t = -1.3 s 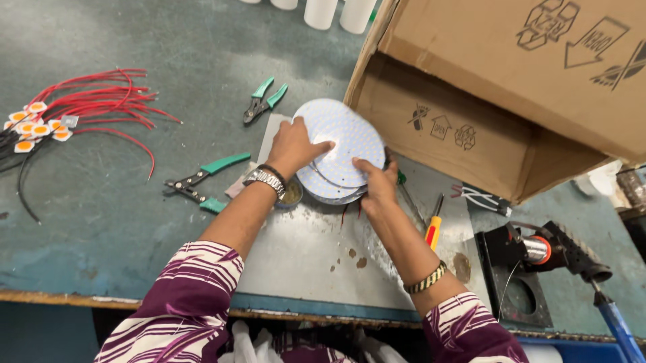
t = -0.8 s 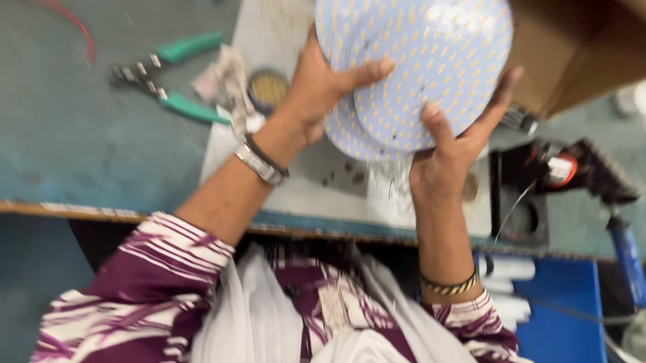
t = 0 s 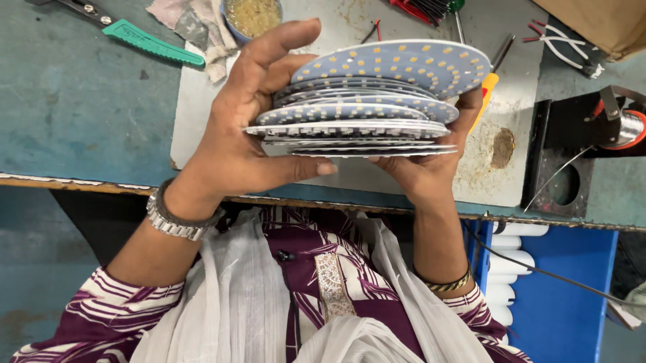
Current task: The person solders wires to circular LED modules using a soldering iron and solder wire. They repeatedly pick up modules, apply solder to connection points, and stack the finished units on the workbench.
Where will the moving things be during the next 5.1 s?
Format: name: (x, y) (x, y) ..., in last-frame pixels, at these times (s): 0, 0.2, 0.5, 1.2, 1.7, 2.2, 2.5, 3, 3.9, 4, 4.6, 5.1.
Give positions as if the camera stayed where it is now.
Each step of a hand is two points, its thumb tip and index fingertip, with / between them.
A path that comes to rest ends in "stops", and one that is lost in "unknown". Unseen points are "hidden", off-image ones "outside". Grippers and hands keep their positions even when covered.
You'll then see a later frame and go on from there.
stack of round LED boards: (368, 101) (355, 105) (366, 105) (355, 113) (360, 130) (372, 151) (360, 134) (377, 98) (364, 118) (366, 124) (376, 111) (586, 201)
left hand: (332, 170)/(296, 32) (333, 177)/(298, 30) (370, 181)/(336, 31) (359, 178)/(299, 61) (349, 173)/(295, 77) (359, 184)/(321, 69) (339, 160)/(322, 66) (376, 142)/(337, 38) (366, 159)/(292, 41) (373, 167)/(322, 46) (352, 149)/(326, 81) (488, 255)/(501, 75)
right hand: (369, 154)/(468, 74) (368, 156)/(451, 67) (386, 150)/(455, 76) (376, 162)/(448, 81) (378, 154)/(437, 92) (401, 151)/(419, 126) (397, 124)/(408, 103) (396, 131)/(436, 64) (393, 147)/(434, 73) (392, 141)/(423, 82) (405, 141)/(411, 103) (636, 240)/(603, 192)

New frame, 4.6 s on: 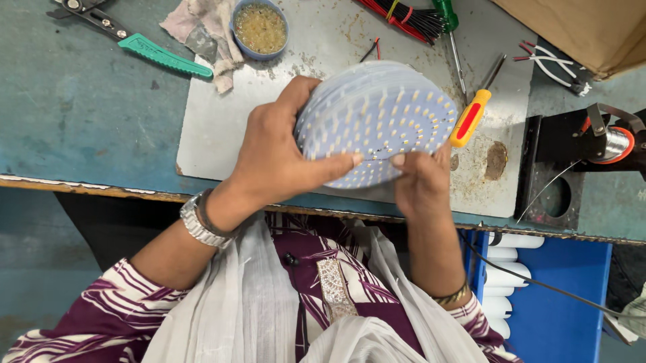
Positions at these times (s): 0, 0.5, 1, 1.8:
stack of round LED boards: (376, 123) (578, 213) outside outside
left hand: (352, 159)/(328, 94) (481, 259)/(492, 91) (277, 197)/(297, 159) (289, 179)/(289, 158)
right hand: (403, 152)/(409, 116) (626, 251)/(593, 204) outside outside

